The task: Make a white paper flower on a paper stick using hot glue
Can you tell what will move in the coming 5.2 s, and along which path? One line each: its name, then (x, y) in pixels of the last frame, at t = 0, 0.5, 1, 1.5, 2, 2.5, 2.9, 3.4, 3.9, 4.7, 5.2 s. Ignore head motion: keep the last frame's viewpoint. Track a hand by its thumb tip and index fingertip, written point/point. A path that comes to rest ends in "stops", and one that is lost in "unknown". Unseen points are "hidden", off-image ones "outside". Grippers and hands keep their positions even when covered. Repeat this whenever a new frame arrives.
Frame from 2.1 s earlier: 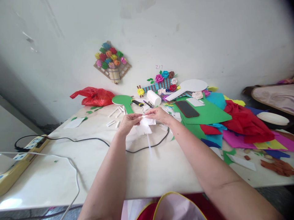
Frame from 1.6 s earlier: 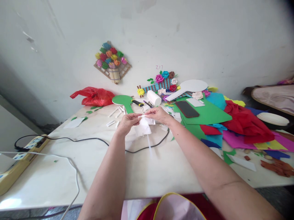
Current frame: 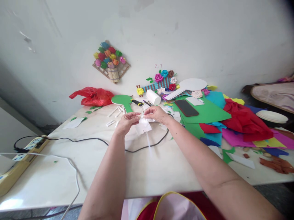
white rolled paper piece: (144, 123) (145, 122) (146, 124) (146, 124) (145, 119) (127, 112) (130, 114) stops
white hot glue gun: hidden hidden hidden hidden hidden (147, 120) (148, 122) (150, 113) (152, 112) (150, 114) (149, 114)
left hand: (140, 118)/(140, 115) (143, 119)/(142, 114) (143, 118)/(143, 115) (143, 122)/(143, 116) (142, 120)/(141, 119) (129, 115)/(127, 115) (133, 118)/(131, 118) (132, 118)/(131, 118) (133, 119)/(131, 118) (131, 117)/(130, 118) (131, 117)/(130, 118)
right hand: (144, 118)/(145, 116) (144, 114)/(144, 117) (144, 118)/(145, 119) (143, 118)/(143, 119) (148, 108)/(148, 106) (152, 118)/(149, 114) (150, 123)/(151, 117) (154, 117)/(155, 115) (148, 120)/(152, 122) (146, 122)/(151, 124) (146, 122)/(152, 124)

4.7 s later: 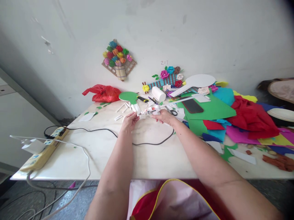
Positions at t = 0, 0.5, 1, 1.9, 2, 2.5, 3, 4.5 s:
white rolled paper piece: (136, 109) (136, 109) (137, 110) (141, 112) (142, 112) (143, 112) (141, 112) (134, 107)
white hot glue gun: (154, 109) (153, 109) (154, 109) (155, 108) (155, 108) (156, 107) (155, 108) (152, 119)
right hand: (150, 117)/(155, 119) (150, 117)/(156, 119) (150, 116)/(155, 118) (151, 115)/(156, 117) (151, 114)/(156, 117) (151, 114)/(156, 116) (151, 116)/(155, 118) (155, 120)/(155, 114)

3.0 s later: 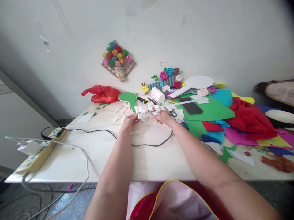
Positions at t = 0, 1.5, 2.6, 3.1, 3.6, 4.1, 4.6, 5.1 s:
white rolled paper piece: (141, 112) (133, 108) (142, 106) (142, 107) (142, 108) (142, 108) (145, 108) (146, 108)
white hot glue gun: (154, 109) (151, 119) hidden hidden hidden hidden hidden hidden
left hand: (138, 114)/(138, 115) (133, 111)/(133, 111) (143, 111)/(143, 111) (142, 111)/(141, 112) stops
right hand: (150, 116)/(155, 119) (155, 121)/(154, 115) (144, 114)/(144, 114) (144, 114)/(145, 115) stops

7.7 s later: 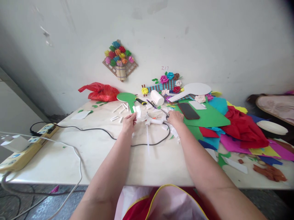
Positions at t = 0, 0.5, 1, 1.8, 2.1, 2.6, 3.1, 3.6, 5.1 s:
white rolled paper piece: (138, 112) (139, 112) (140, 113) (133, 109) (134, 110) (136, 111) stops
black-handled scissors: (167, 114) (173, 102) (175, 102) (150, 124) stops
right hand: (170, 118)/(169, 115) (174, 105)/(175, 105) (175, 98)/(172, 103) (146, 123)/(148, 128) (145, 122)/(148, 126) (142, 122)/(147, 126) (144, 121)/(148, 126) stops

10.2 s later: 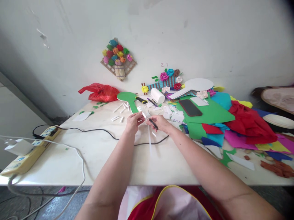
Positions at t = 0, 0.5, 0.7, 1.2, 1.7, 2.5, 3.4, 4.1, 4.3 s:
black-handled scissors: (150, 120) (150, 120) (150, 120) (151, 120) (152, 120) (152, 120) (153, 120) (157, 111) (160, 111)
right hand: (145, 123)/(148, 124) (146, 122)/(149, 124) (147, 121)/(149, 124) (147, 121)/(151, 124) (147, 122)/(152, 124) (148, 123)/(153, 124) (148, 123)/(153, 124) (156, 115)/(156, 116) (159, 115)/(160, 113)

